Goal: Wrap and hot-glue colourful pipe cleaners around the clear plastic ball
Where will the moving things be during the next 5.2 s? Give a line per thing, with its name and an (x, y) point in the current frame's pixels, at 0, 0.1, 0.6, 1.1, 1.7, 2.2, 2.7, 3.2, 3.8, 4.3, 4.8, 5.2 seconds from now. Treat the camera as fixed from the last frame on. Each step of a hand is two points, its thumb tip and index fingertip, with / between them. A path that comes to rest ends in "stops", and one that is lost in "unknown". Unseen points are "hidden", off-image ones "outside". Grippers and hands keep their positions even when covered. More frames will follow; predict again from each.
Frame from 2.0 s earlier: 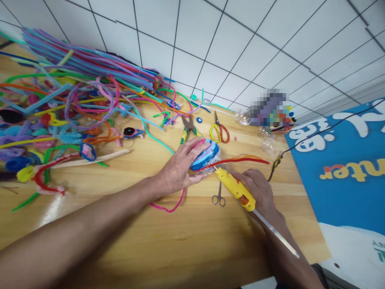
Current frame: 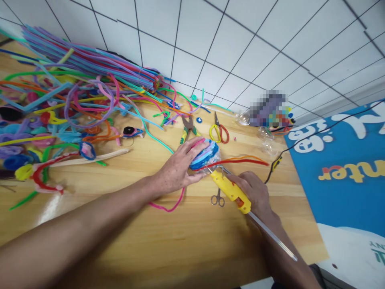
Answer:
yellow hot glue gun: (232, 191) (234, 190) (238, 186) (230, 194) (224, 188) (218, 178) (214, 170) (217, 173) (222, 170) stops
left hand: (206, 174)/(212, 142) (206, 174)/(212, 143) (206, 174)/(212, 144) (206, 173)/(212, 142) (203, 172)/(209, 140) (201, 174)/(203, 138) (204, 172)/(201, 136) (202, 173)/(202, 137) (202, 176)/(203, 139) (200, 173)/(202, 137) (200, 174)/(204, 139) (201, 174)/(204, 139)
right hand: (233, 185)/(225, 175) (235, 184)/(227, 174) (239, 183)/(230, 173) (229, 188)/(223, 178) (225, 183)/(222, 177) (226, 176)/(223, 173) (222, 172)/(219, 169) (224, 174)/(221, 171) (229, 174)/(223, 168) stops

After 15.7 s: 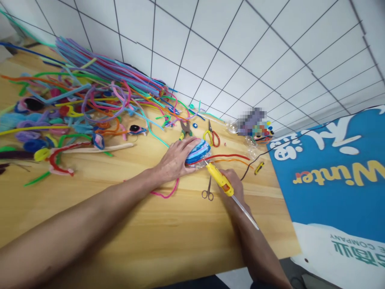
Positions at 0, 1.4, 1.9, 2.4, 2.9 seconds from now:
yellow hot glue gun: (221, 180) (227, 174) (228, 175) (226, 179) (227, 176)
right hand: (216, 178)/(211, 176) (221, 173)/(216, 168) (220, 172)/(217, 171) stops

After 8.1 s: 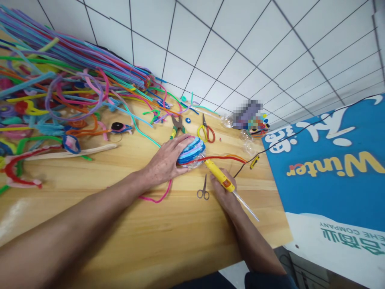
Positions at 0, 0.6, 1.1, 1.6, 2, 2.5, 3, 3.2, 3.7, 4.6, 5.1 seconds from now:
yellow hot glue gun: (221, 176) (224, 173) (213, 182) (218, 178) (211, 181) (212, 172) (207, 174) (209, 169) (209, 168) (213, 173) (215, 172)
right hand: (211, 174)/(211, 176) (213, 173)/(214, 176) (205, 181)/(206, 181) (211, 176)/(210, 177) (207, 180)/(205, 177) (211, 173)/(209, 173) (208, 176)/(205, 175) (209, 172)/(207, 172) (209, 172)/(208, 173) (210, 175)/(208, 170) (211, 174)/(209, 172)

